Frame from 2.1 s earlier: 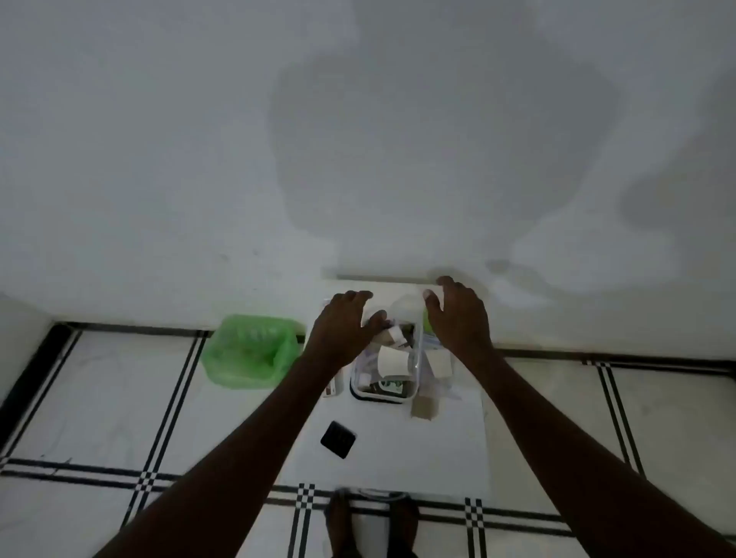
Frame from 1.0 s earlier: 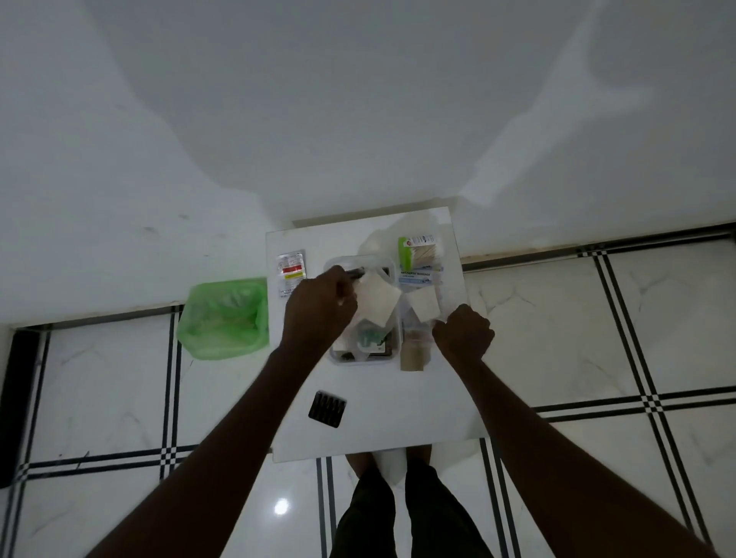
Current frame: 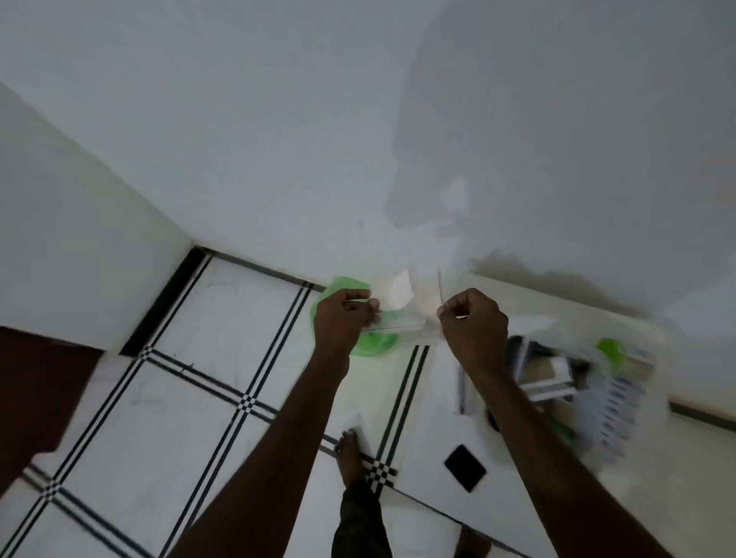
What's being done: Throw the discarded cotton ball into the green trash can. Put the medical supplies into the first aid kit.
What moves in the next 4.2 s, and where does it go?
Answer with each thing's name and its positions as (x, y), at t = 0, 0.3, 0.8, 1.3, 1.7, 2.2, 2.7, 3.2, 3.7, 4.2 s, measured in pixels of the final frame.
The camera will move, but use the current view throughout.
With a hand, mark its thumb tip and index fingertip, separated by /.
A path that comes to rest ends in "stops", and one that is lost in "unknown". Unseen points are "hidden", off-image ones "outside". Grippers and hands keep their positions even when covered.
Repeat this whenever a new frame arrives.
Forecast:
clear wrapper with cream pad: (393, 296) (347, 297) (358, 311) stops
clear wrapper with cream pad: (428, 298) (361, 305) (369, 314) (369, 319) stops
black blister pack: (465, 467) (465, 467) (465, 467) (465, 467) (465, 467) (465, 467) (477, 464) (490, 460) (495, 402) (561, 358)
tan bandage roll: (579, 464) (579, 464) (579, 464) (579, 464) (579, 464) (579, 464) (579, 468) (575, 423) (534, 391) (530, 396)
left hand: (376, 306)/(369, 299) (321, 301)/(318, 299) (339, 319)/(337, 318) (338, 284)/(345, 286) (424, 284)/(441, 287) (564, 401)/(569, 401) (486, 473)/(493, 444) (498, 461)/(492, 454) (495, 398)/(491, 394) (550, 356)/(548, 349)
right hand: (446, 309)/(448, 311) (362, 301)/(360, 302) (364, 319)/(362, 321) (366, 292)/(364, 293) (469, 280)/(460, 278) (627, 450)/(634, 437) (569, 482)/(601, 457) (559, 424)/(616, 415) (554, 417)/(566, 401) (552, 436)/(551, 394)

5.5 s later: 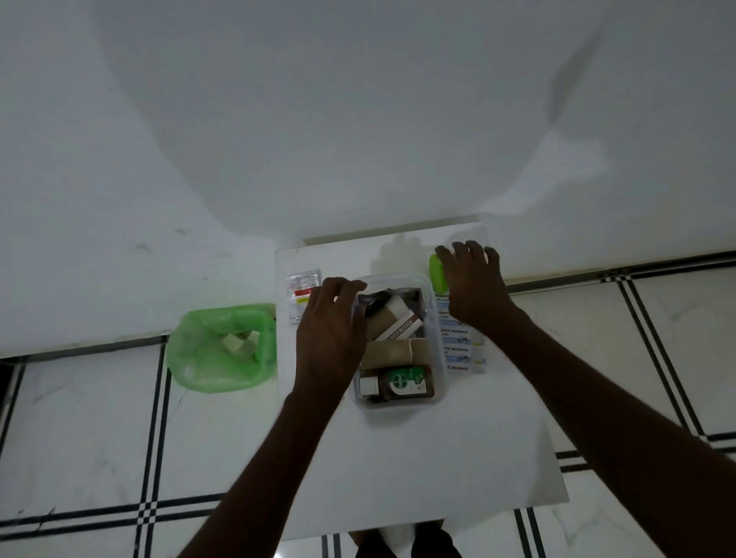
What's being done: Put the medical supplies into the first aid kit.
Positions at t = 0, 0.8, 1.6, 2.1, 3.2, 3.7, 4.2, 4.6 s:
green-topped cotton swab pack: (443, 273) (383, 318) stops
slim white ointment box: hidden (305, 358) (372, 326) (419, 322) hidden hidden (421, 318) (421, 318)
silver pill strip with red and yellow label: (302, 293) (302, 293) (302, 293) (302, 293) (304, 296) (306, 297) (390, 307) (400, 358)
sheet of antiseptic bandages: (461, 339) (461, 339) (461, 339) (461, 339) (461, 339) (461, 339) (461, 339) (457, 316)
left hand: (355, 307)/(360, 287) (319, 381)/(304, 357) (384, 336)/(351, 294) (375, 338)/(364, 303) (309, 310)/(288, 291) (308, 308)/(300, 308) (380, 321)/(375, 320) (381, 336)/(383, 329)
right hand: (457, 300)/(445, 254) (382, 339)/(379, 295) (394, 300)/(396, 294) (413, 297)/(427, 269) (379, 309)/(380, 280) (370, 301)/(376, 276) (449, 331)/(493, 319) (452, 332)/(483, 319)

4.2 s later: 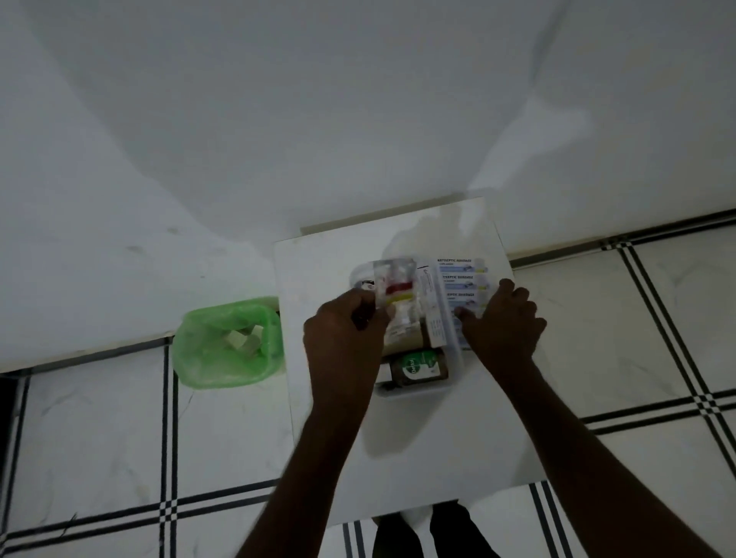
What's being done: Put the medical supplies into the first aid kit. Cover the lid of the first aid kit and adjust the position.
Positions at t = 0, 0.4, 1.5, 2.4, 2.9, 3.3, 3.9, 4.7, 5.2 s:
silver pill strip with red and yellow label: (398, 292) (412, 343) hidden hidden hidden hidden hidden hidden hidden
sheet of antiseptic bandages: (463, 293) (467, 297) (390, 338) (364, 334) (364, 334) hidden hidden hidden hidden
black first aid lid: hidden hidden hidden (424, 329) (440, 261) (406, 304) (395, 308) stops
clear plastic first aid box: (406, 328) (406, 328) (406, 328) (369, 324) (390, 315) (357, 342) (392, 319) stops
left hand: (389, 307)/(384, 307) (391, 323)/(392, 315) (378, 327)/(346, 297) (327, 331)/(335, 311) (353, 321)/(358, 305) (342, 304)/(337, 295) (355, 314)/(343, 301) (369, 357)/(357, 356) (369, 352)/(355, 353)
right hand: (457, 311)/(501, 296) (460, 312)/(491, 297) (426, 301)/(441, 268) (439, 339)/(445, 344) (447, 295)/(450, 270) (376, 328)/(380, 312) (433, 305)/(443, 293) (432, 341)/(442, 342) (427, 330)/(440, 331)

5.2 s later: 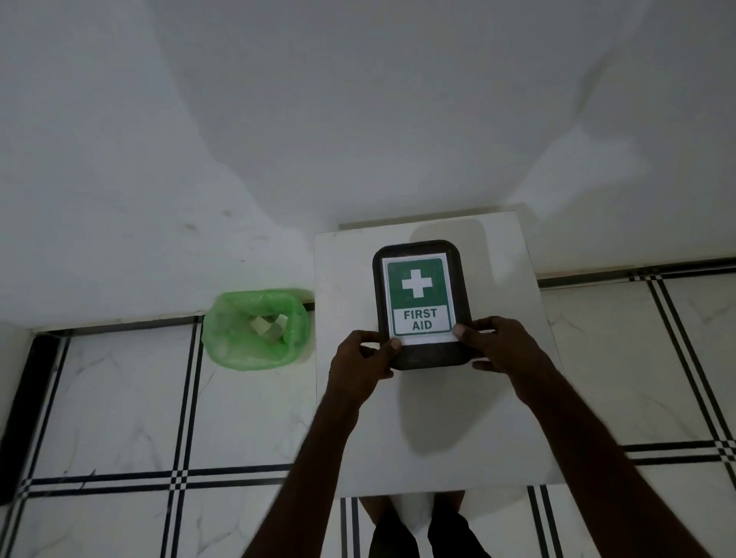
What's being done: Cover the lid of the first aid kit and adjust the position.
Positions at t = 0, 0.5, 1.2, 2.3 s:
black first aid lid: (421, 304) (420, 302) (422, 302) (428, 279)
clear plastic first aid box: (421, 312) (419, 308) (421, 306) (428, 285)
left hand: (398, 339)/(384, 340) (385, 248)/(379, 260) (386, 247)/(384, 258) (395, 286)/(395, 272)
right hand: (454, 326)/(465, 330) (443, 241)/(454, 253) (446, 236)/(447, 255) (459, 277)/(451, 272)

